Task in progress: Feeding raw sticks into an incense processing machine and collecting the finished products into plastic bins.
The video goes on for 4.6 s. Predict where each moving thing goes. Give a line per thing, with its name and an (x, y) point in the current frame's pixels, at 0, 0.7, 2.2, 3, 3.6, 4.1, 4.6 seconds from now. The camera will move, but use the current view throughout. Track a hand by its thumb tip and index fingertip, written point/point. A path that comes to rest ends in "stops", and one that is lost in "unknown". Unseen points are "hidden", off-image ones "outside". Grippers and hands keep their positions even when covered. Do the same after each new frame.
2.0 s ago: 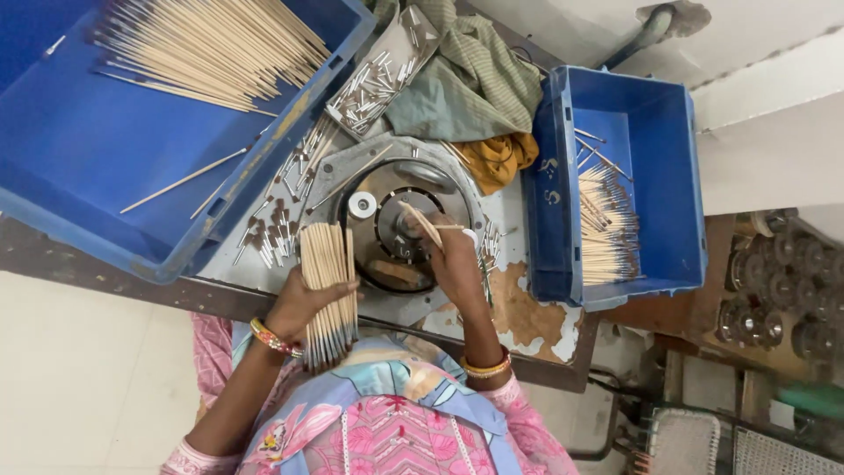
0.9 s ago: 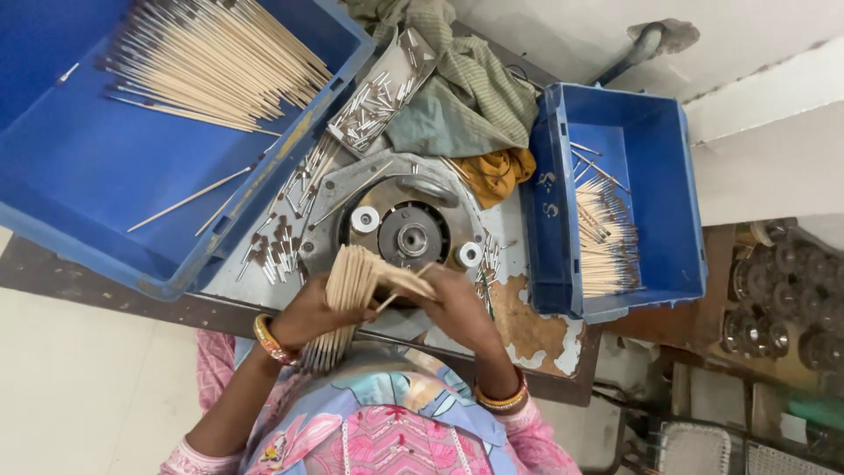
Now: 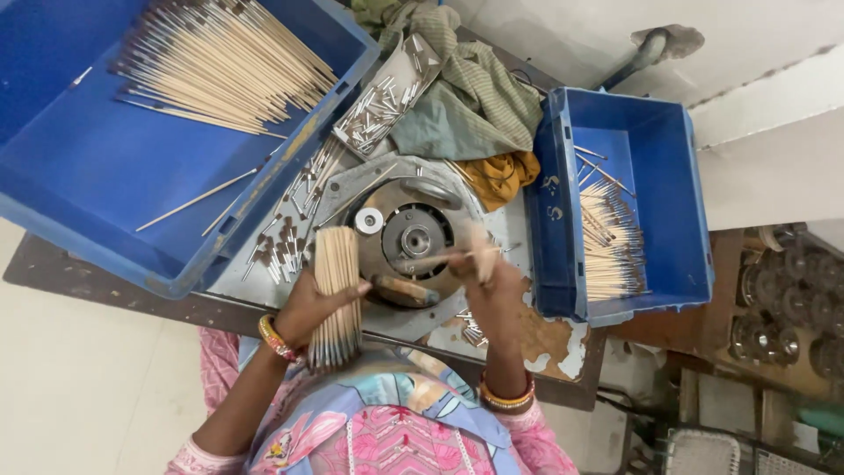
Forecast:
large bundle of wooden sticks with dark tips: (338, 297) (347, 300) (331, 308) (334, 305) (339, 302) (356, 307) (353, 308)
small bunch of wooden sticks: (480, 253) (392, 285) (437, 241) (431, 232) (457, 240) (443, 248) (452, 249)
left hand: (366, 296)/(359, 275) (366, 311)/(369, 280) (356, 298)/(355, 284) (355, 300)/(352, 279) (364, 297)/(364, 282) (383, 308)/(384, 287) (381, 311)/(376, 288)
right hand: (439, 267)/(438, 254) (402, 298)/(402, 283) (425, 263)/(419, 246) (432, 247)/(433, 232) (433, 260)/(427, 249) (419, 261)/(415, 241) (424, 260)/(422, 250)

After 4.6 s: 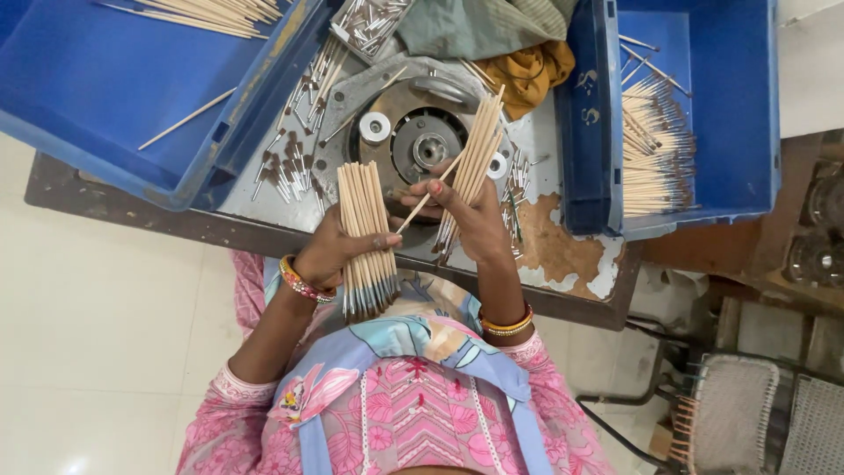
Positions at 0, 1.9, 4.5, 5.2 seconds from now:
large bundle of wooden sticks with dark tips: (365, 239) (7, 75) stops
left hand: (391, 241)/(386, 217) (115, 330)/(120, 331) unknown
right hand: (437, 183)/(436, 172) (672, 168)/(657, 183) (555, 266)/(582, 272) (557, 263)/(580, 272)

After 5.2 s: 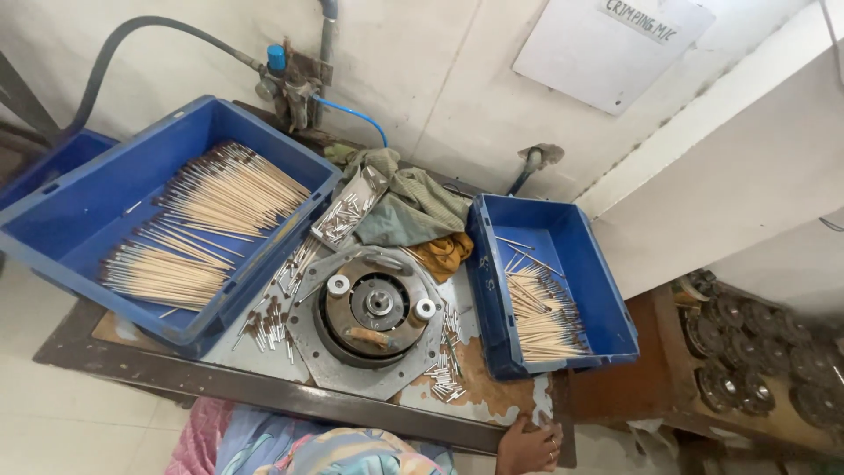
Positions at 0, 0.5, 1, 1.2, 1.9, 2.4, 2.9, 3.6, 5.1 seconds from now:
large bundle of wooden sticks with dark tips: (164, 274) (164, 274) (164, 274) (164, 274) (157, 294) (168, 237) (122, 312) (152, 306) (337, 402)
right hand: (527, 414)/(547, 420) (525, 425)/(547, 430) (545, 357)/(546, 360) (537, 354)/(528, 361) (520, 350)/(525, 361) (519, 357)/(524, 365) (529, 362)/(535, 369) (527, 360)/(531, 368) (356, 352)/(351, 329)

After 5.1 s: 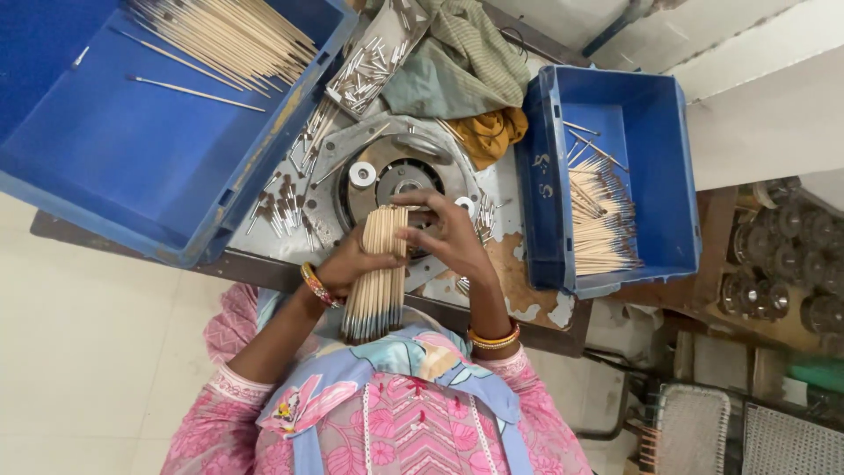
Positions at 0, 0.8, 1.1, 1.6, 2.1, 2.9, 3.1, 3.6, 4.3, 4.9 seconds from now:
large bundle of wooden sticks with dark tips: (377, 272) (384, 263) (374, 262) (360, 262) (321, 246) (349, 257) (339, 260) (334, 267) (332, 286) (342, 271)
small bunch of wooden sticks: hidden hidden hidden hidden (493, 188) (401, 219) (447, 216) (456, 188) (418, 200) (437, 195)
left hand: (396, 261)/(401, 225) (381, 260)/(407, 228) (377, 247)/(402, 222) (379, 250)/(381, 232) (339, 225)/(333, 217) (374, 255)/(364, 218) (367, 250)/(357, 220) (354, 253)/(348, 235) (347, 262)/(345, 252) (361, 256)/(356, 232)
right hand: (403, 228)/(397, 197) (425, 186)/(427, 185) (524, 222)/(501, 224) (408, 266)/(408, 260) (508, 190)/(496, 195) (427, 220)/(428, 220) (447, 218)/(440, 217) (427, 201)/(423, 198) (432, 211)/(431, 197) (454, 209)/(451, 195)

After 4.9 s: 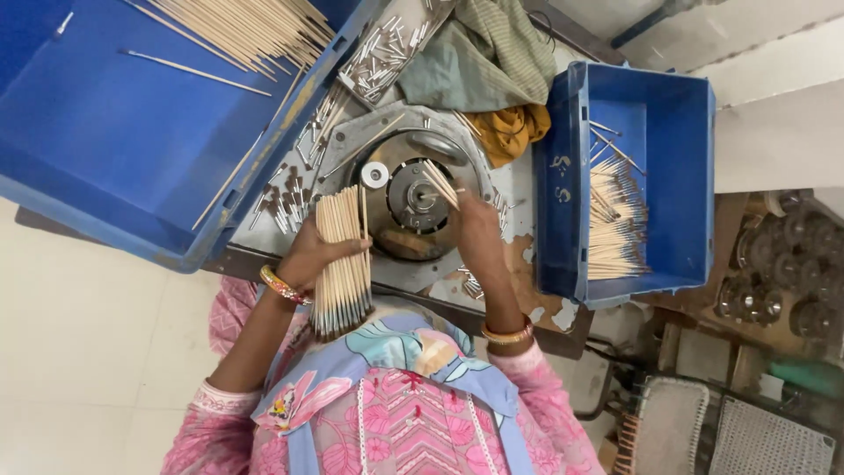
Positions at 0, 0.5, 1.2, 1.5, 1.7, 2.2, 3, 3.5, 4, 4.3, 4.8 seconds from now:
large bundle of wooden sticks with dark tips: (342, 261) (348, 252) (337, 258) (340, 251) (337, 263) (356, 251) (353, 253) (339, 261) (345, 256) (329, 267) (350, 258)
small bunch of wooden sticks: (443, 185) (402, 214) (457, 185) (489, 189) (432, 176) (405, 222) (416, 213) (427, 177) (428, 168) (422, 179) (425, 172)
left hand: (362, 247)/(357, 221) (375, 250)/(370, 218) (363, 243)/(358, 218) (370, 246)/(365, 216) (357, 246)/(352, 231) (382, 248)/(378, 215) (384, 252)/(384, 214) (358, 249)/(355, 231) (365, 246)/(363, 225) (349, 253)/(345, 235) (373, 250)/(368, 230)
right hand: (460, 201)/(458, 185) (423, 220)/(421, 208) (432, 193)/(422, 192) (448, 206)/(449, 200) (441, 195)/(441, 186) (411, 239)/(411, 226) (419, 235)/(423, 223) (434, 191)/(436, 187) (456, 196)/(454, 190) (434, 196)/(433, 178) (454, 200)/(451, 190)

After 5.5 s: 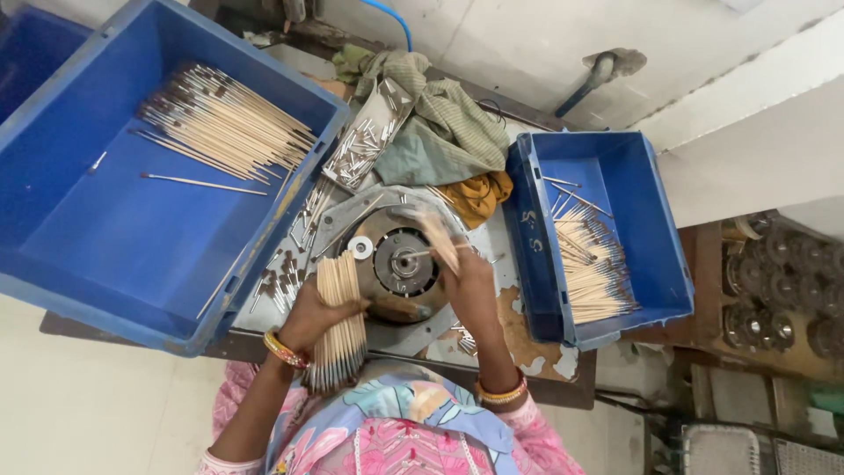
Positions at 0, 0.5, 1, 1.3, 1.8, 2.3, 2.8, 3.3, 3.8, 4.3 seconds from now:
small bunch of wooden sticks: (439, 241) (413, 255) (401, 249) (418, 253) (398, 249) (384, 290) (401, 254) (401, 245) (371, 287) (396, 248)
right hand: (428, 277)/(426, 261) (406, 272)/(405, 263) (425, 266)/(420, 251) (417, 272)/(413, 260) (425, 261)/(424, 249) (398, 307)/(397, 294) (415, 269)/(410, 257) (431, 265)/(428, 253) (398, 301)/(392, 284) (419, 266)/(417, 248)

